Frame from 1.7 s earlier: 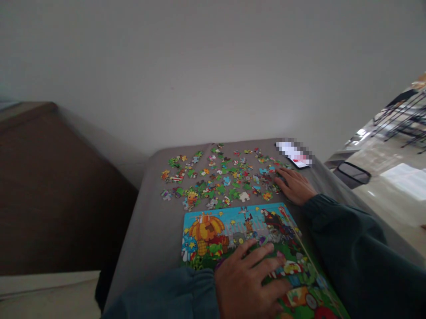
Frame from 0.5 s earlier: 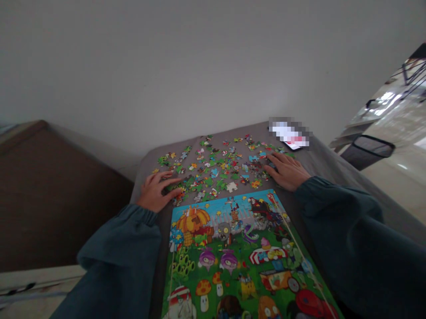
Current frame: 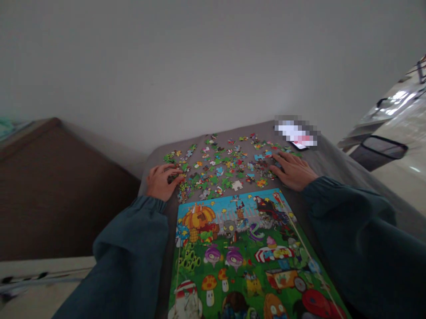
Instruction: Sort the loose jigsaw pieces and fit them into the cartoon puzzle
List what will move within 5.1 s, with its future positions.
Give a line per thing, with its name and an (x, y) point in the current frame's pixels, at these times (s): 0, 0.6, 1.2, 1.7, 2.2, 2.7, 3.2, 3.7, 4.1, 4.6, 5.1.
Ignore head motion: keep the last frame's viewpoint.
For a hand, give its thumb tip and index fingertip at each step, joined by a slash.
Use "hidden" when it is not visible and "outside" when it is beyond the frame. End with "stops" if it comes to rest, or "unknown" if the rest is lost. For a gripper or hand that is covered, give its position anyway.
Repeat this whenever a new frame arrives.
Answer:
left hand: (182, 175)/(181, 173) (188, 183)/(188, 175) (203, 190)/(202, 176) (200, 181)/(199, 172) (207, 199)/(206, 194) (210, 205)/(208, 196) (208, 206)/(208, 193) (205, 206)/(207, 190) (205, 206)/(205, 195) (206, 206)/(202, 202) (207, 207)/(202, 200)

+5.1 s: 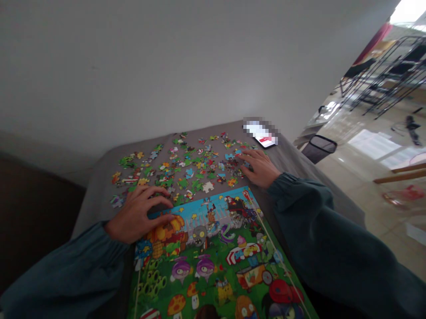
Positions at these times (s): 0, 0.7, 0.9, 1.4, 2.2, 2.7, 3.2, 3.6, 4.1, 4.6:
right hand: (242, 166)/(235, 157) (253, 157)/(246, 150) (270, 149)/(265, 145) (276, 150)/(271, 148) (272, 159)/(270, 159) (268, 158)/(262, 151) (255, 161)/(251, 154) stops

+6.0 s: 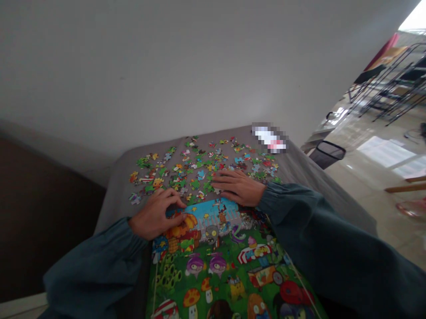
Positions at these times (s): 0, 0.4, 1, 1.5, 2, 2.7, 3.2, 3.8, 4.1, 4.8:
left hand: (187, 216)/(183, 211) (183, 208)/(181, 207) (182, 174)/(176, 177) (175, 163)/(172, 166) (189, 193)/(193, 189) (206, 187)/(206, 174) (210, 185)/(209, 171) (198, 181)/(202, 176) (191, 178)/(197, 176) (186, 178)/(197, 176)
right hand: (221, 194)/(210, 185) (222, 195)/(211, 187) (222, 193)/(212, 186) (225, 187)/(218, 181) (226, 188)/(221, 181) (223, 183)/(218, 171) (224, 179)/(220, 167) (231, 173)/(229, 167) (254, 151)/(249, 150) (280, 137)/(274, 142)

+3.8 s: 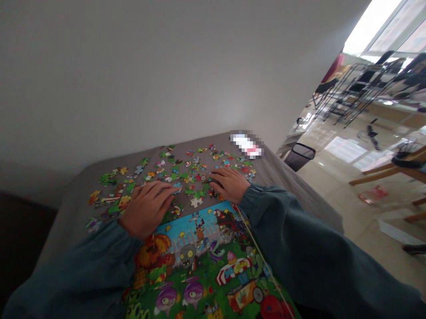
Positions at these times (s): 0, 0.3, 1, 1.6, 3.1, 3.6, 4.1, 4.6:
left hand: (173, 197)/(179, 190) (164, 194)/(174, 190) (159, 195)/(173, 191) (160, 196)/(172, 194) (141, 207)/(158, 208) (140, 210)/(156, 212) (141, 211)/(155, 217) (137, 194)/(148, 193)
right hand: (210, 184)/(209, 177) (231, 160)/(226, 159) (255, 145)/(250, 150) (254, 146)/(249, 150) (245, 160)/(246, 166) (246, 156)/(243, 160) (232, 172)/(227, 173) (213, 199)/(204, 195)

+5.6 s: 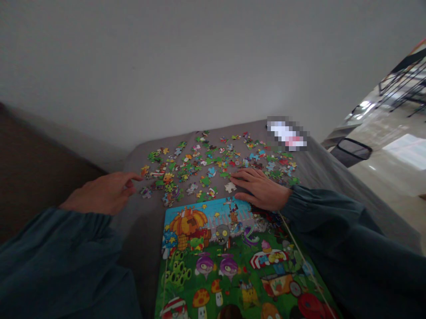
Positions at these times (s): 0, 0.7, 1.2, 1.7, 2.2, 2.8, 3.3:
left hand: (134, 183)/(139, 181) (138, 167)/(143, 163) (151, 172)/(154, 165) (154, 168)/(155, 162) (150, 163)/(156, 157) (185, 180)/(187, 169) (189, 173)/(187, 163)
right hand: (234, 197)/(228, 183) (234, 192)/(228, 182) (233, 183)/(229, 180) stops

